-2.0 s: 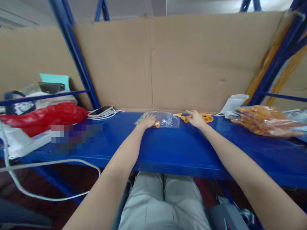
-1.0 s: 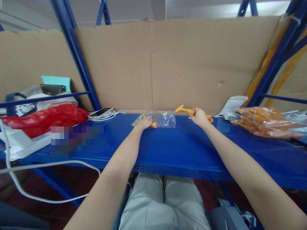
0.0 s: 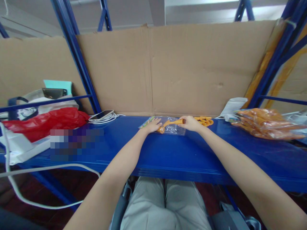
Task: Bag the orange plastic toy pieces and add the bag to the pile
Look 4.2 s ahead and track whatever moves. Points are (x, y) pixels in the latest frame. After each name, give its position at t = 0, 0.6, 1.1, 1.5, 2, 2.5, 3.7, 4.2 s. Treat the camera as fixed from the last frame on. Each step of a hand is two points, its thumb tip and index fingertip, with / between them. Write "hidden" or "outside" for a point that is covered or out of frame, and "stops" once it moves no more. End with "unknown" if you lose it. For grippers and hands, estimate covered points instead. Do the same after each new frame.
clear plastic bag with printed header: (164, 125) (165, 126) (170, 126) stops
orange plastic toy piece: (175, 122) (172, 126) (171, 124) (171, 124) (169, 122) (168, 122) stops
right hand: (179, 124)/(177, 122) (176, 129)/(171, 125) (175, 127)/(174, 123) (177, 126)/(175, 122) (177, 126)/(177, 122) (174, 128)/(174, 126) (169, 130)/(169, 129) (166, 131)/(166, 132)

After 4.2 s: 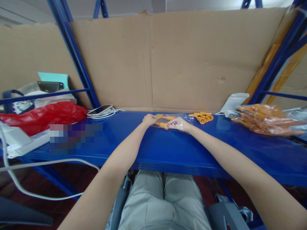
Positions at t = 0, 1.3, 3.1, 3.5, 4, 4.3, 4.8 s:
clear plastic bag with printed header: (170, 121) (168, 123) (156, 120) (156, 120) (158, 121) (160, 122) (162, 124)
orange plastic toy piece: (166, 118) (165, 120) (155, 117) (155, 117) (155, 117) (155, 117) (160, 118)
orange plastic toy piece: hidden (196, 116) (188, 120) (189, 120) (189, 115) (182, 118) (175, 119)
left hand: (155, 120)/(156, 120) (162, 116)/(163, 116) (152, 117)/(153, 115) (153, 117)/(154, 115) unknown
right hand: (165, 126)/(165, 127) (165, 129)/(163, 129) (189, 121)/(186, 117) (190, 122)/(194, 123) (193, 119)/(193, 119) (187, 119)/(185, 119) (180, 121)/(179, 121)

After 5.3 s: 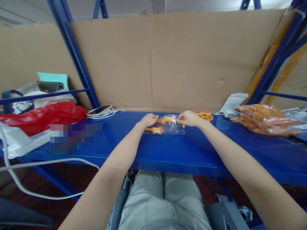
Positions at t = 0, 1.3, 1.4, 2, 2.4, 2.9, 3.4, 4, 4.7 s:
orange plastic toy piece: (174, 119) (171, 120) (171, 120) (169, 118) (168, 117) (170, 118) (170, 120) stops
left hand: (158, 115)/(156, 120) (163, 113)/(164, 115) (164, 113)/(166, 115) (166, 112)/(167, 114) (159, 110)/(159, 110) (157, 115)/(155, 115) (157, 114)/(157, 116) (159, 117)/(161, 118) (162, 117)/(164, 119)
right hand: (179, 121)/(178, 122) (175, 121)/(175, 122) (175, 121)/(175, 122) (173, 119)/(173, 120) (173, 118)/(175, 119) (176, 119)/(177, 120) (175, 121)/(176, 123) (175, 123)/(175, 125) (172, 122)/(172, 124)

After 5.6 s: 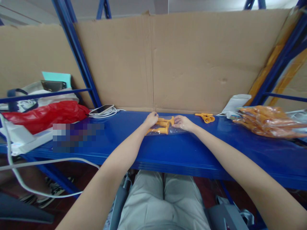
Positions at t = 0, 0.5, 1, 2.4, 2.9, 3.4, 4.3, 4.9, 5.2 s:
clear plastic bag with printed header: (166, 127) (165, 126) (164, 125) (163, 124) (163, 124) (163, 124) (164, 124) (163, 122) (161, 122)
left hand: (157, 115)/(157, 114) (157, 114)/(159, 115) (158, 115)/(160, 115) (160, 118)/(162, 115) (161, 119)/(161, 114) (161, 118)/(161, 114) (161, 119)/(160, 121) (159, 118)/(158, 121) (157, 118)/(157, 120)
right hand: (171, 126)/(172, 121) (168, 125)/(173, 125) (168, 128)/(166, 124) (169, 127)/(167, 127) (172, 123)/(172, 121) (172, 125)/(169, 118) (184, 117)/(181, 119) (194, 119)/(192, 119) (197, 118)/(197, 114)

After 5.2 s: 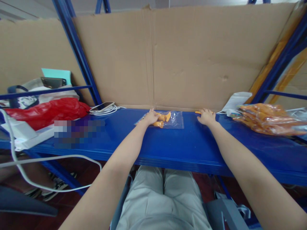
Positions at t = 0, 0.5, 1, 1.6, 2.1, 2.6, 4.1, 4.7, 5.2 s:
clear plastic bag with printed header: (161, 119) (159, 119) (159, 119) (159, 119) (159, 119) (159, 119) (165, 119) (168, 119) (169, 120)
orange plastic toy piece: hidden hidden hidden (190, 119) (189, 118) (190, 118) (174, 119) stops

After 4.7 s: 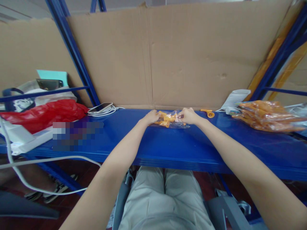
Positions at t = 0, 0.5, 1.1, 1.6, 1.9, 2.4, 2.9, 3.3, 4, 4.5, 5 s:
orange plastic toy piece: (173, 119) (172, 119) (175, 120) (172, 119) (172, 120) (171, 118) (169, 118) (167, 117) stops
orange plastic toy piece: (208, 112) (208, 112) (208, 112) (208, 112) (208, 112) (208, 112) (207, 112) (196, 115) (195, 109) (185, 115) (179, 116)
left hand: (160, 114)/(158, 114) (160, 116)/(159, 117) (157, 115)/(158, 116) (157, 116)/(159, 117) (158, 115)/(159, 117) (160, 115)/(164, 115) unknown
right hand: (177, 119)/(176, 120) (172, 121)/(176, 122) (183, 117)/(186, 119) (180, 119)/(183, 120) (178, 121)/(183, 121) (180, 118)/(179, 119) (203, 116)/(204, 113) (198, 112)/(194, 109) (197, 111)/(195, 110) (188, 116)/(185, 115) (181, 117)/(182, 119)

